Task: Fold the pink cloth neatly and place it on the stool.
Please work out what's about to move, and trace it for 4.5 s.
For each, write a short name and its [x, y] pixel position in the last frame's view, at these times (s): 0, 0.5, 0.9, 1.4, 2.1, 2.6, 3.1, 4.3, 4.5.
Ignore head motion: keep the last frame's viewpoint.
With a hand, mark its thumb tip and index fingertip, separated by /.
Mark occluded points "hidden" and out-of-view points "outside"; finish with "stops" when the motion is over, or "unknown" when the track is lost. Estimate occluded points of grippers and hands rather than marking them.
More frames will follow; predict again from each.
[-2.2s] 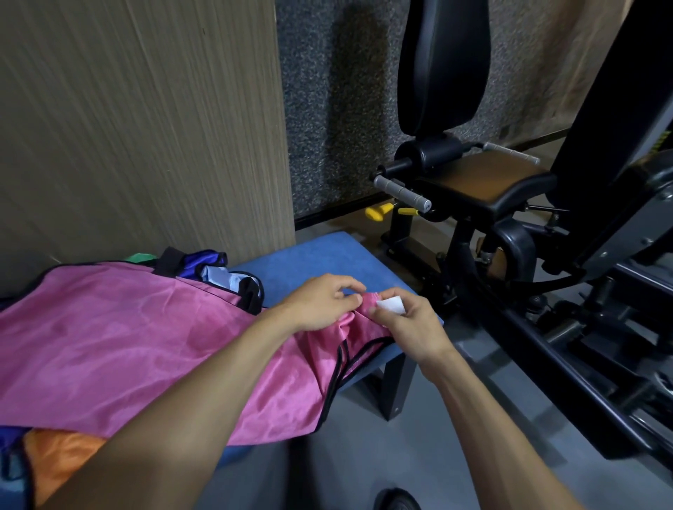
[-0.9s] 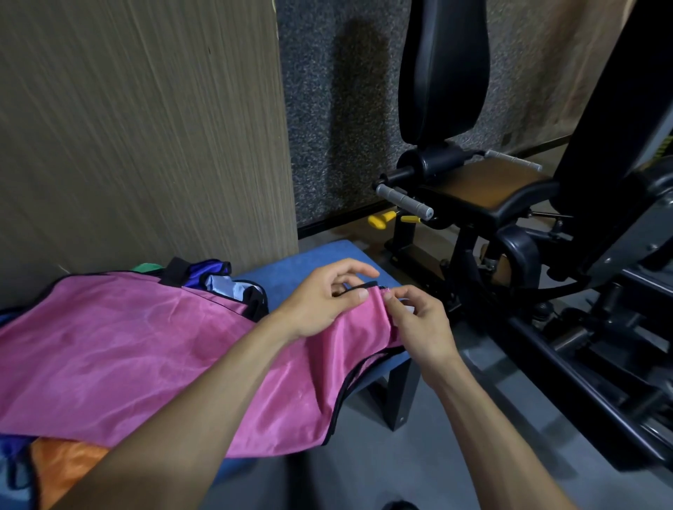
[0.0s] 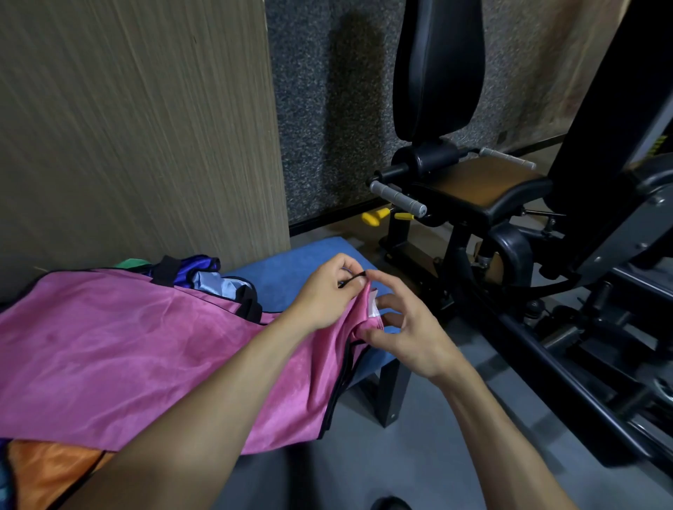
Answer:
pink satin bib with black trim: [160, 360] [158, 359] [159, 361] [161, 362] [160, 360] [159, 360] [164, 361] [193, 365] [189, 363]
left hand: [364, 278]/[361, 278] [363, 278]/[356, 280] [372, 338]/[361, 313] [345, 321]/[350, 308] [371, 309]/[363, 317] [379, 314]/[370, 323] [392, 325]/[373, 334] [397, 304]/[389, 305] [395, 304]/[391, 299]
right hand: [363, 332]/[365, 273] [363, 305]/[370, 311] [373, 307]/[376, 320] [365, 318]/[380, 322] [387, 306]/[388, 330] [374, 319]/[385, 318] [401, 330]/[398, 332] [419, 328]/[416, 340] [383, 324]/[403, 348]

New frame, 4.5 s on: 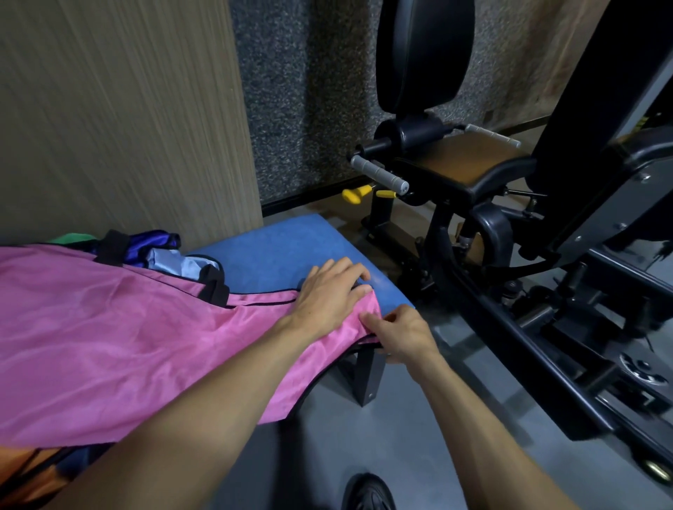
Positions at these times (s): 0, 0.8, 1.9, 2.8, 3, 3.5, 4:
pink satin bib with black trim: [142, 349] [125, 343] [154, 343] [316, 341] [324, 339] [322, 324] [301, 330]
left hand: [371, 284]/[367, 279] [293, 301]/[288, 303] [274, 308]/[279, 287] [328, 269]/[332, 257] [334, 265]/[340, 263] [303, 250]/[306, 242] [260, 273]/[237, 272]
right hand: [357, 306]/[378, 330] [369, 303]/[374, 317] [395, 232]/[400, 247] [413, 172]/[423, 187] [415, 170]/[430, 184] [422, 182]/[429, 193] [404, 171]/[417, 189]

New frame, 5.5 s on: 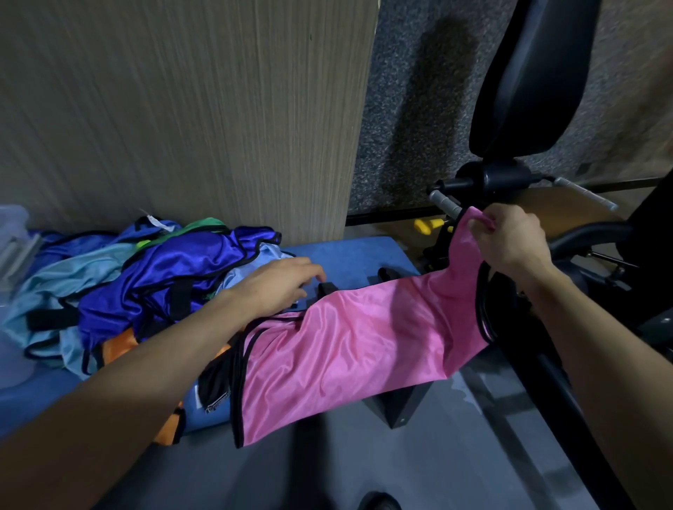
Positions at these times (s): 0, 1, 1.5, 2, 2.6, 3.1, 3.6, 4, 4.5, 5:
pink satin bib with black trim: [357, 339] [360, 346] [331, 360] [328, 347] [311, 362] [311, 360] [316, 360] [328, 355] [357, 322] [365, 323]
left hand: [301, 293]/[316, 284] [277, 335]/[288, 319] [296, 374]/[298, 366] [239, 307]/[250, 318] [251, 320]/[252, 319] [235, 315]/[233, 314] [238, 321]/[245, 313] [246, 327]/[257, 318] [284, 282]/[294, 276] [350, 287]/[354, 280]
right hand: [476, 219]/[484, 236] [448, 214]/[454, 226] [335, 256]/[349, 272] [249, 343]/[246, 339] [364, 318]/[357, 305] [365, 307]/[383, 292] [374, 301]/[392, 313] [386, 297]/[396, 298] [411, 277]/[421, 275] [410, 282]/[408, 274]

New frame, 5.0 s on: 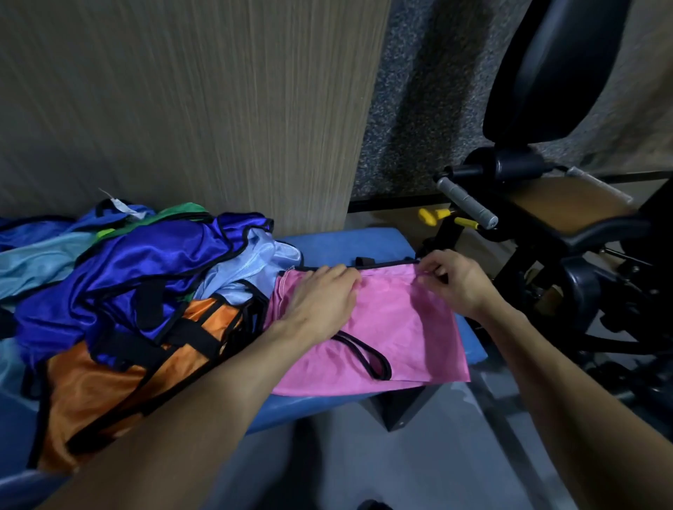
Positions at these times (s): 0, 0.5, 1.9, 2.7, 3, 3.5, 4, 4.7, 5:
pink satin bib with black trim: [370, 329] [366, 333] [362, 331] [356, 321] [354, 322] [362, 330] [362, 331] [389, 328] [387, 329]
left hand: [353, 288]/[359, 280] [370, 284]/[363, 275] [369, 267]/[370, 269] [420, 384]/[418, 357] [425, 369]/[419, 358] [334, 282]/[327, 270] [299, 283]/[311, 268] [413, 344]/[389, 288] [368, 308]/[376, 279]
right hand: [421, 283]/[420, 273] [429, 286]/[425, 280] [380, 264]/[386, 268] [418, 275]/[430, 269] [407, 265]/[423, 251] [413, 266]/[419, 265] [419, 286]/[435, 310] [441, 306]/[434, 306] [428, 284]/[418, 274]

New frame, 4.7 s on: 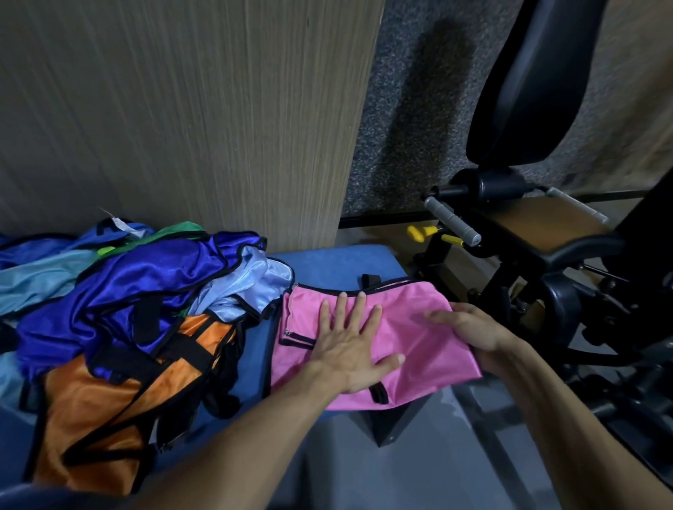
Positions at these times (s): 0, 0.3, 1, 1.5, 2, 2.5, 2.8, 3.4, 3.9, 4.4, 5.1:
pink satin bib with black trim: [376, 342] [374, 342] [323, 339] [326, 340] [326, 338] [340, 333] [370, 333] [331, 319] [325, 328] stops
left hand: [399, 356]/[376, 303] [355, 322]/[363, 295] [292, 314]/[292, 284] [301, 319]/[304, 285] [315, 413]/[329, 352] [303, 358]/[311, 350] [340, 256]/[315, 278] [313, 263]/[311, 280] [288, 357]/[282, 353] [294, 393]/[295, 368] [283, 399]/[277, 382]
right hand: [425, 320]/[419, 320] [411, 299]/[402, 289] [312, 397]/[321, 353] [330, 430]/[320, 373] [369, 393]/[355, 364] [379, 336]/[373, 352] [431, 254]/[429, 297] [361, 323]/[376, 292] [329, 379]/[332, 339] [319, 366]/[309, 346] [302, 381]/[299, 341]

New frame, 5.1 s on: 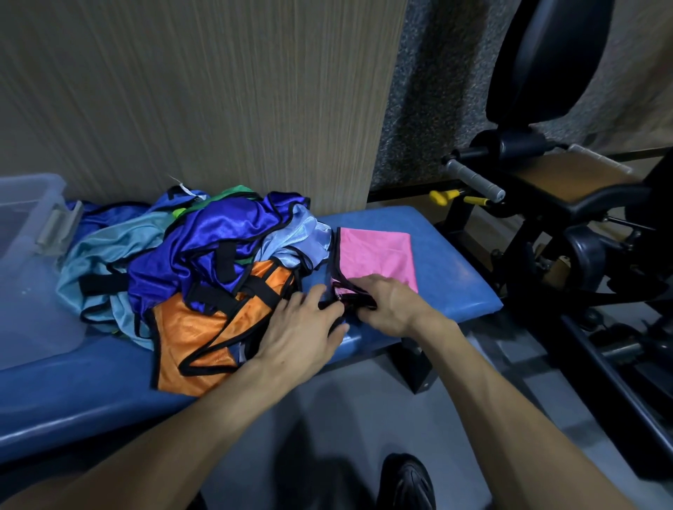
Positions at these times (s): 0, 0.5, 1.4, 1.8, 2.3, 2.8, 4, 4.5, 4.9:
pink satin bib with black trim: [373, 266] [372, 265] [369, 267] [372, 270] [372, 273] [374, 274] [372, 268] [373, 284] [379, 296]
left hand: [344, 326]/[336, 314] [338, 322]/[347, 311] [341, 280]/[352, 271] [343, 288]/[352, 276] [339, 295]/[355, 299] [362, 308]/[369, 297] [338, 302]/[356, 277] [345, 289]/[350, 281] [349, 277]/[349, 278]
right hand: [358, 312]/[348, 283] [354, 284]/[351, 288] [365, 307]/[346, 300] [390, 342]/[375, 291] [422, 347]/[393, 314] [412, 314]/[408, 310] [396, 327]/[398, 290] [405, 321]/[405, 298] [411, 302]/[407, 301]

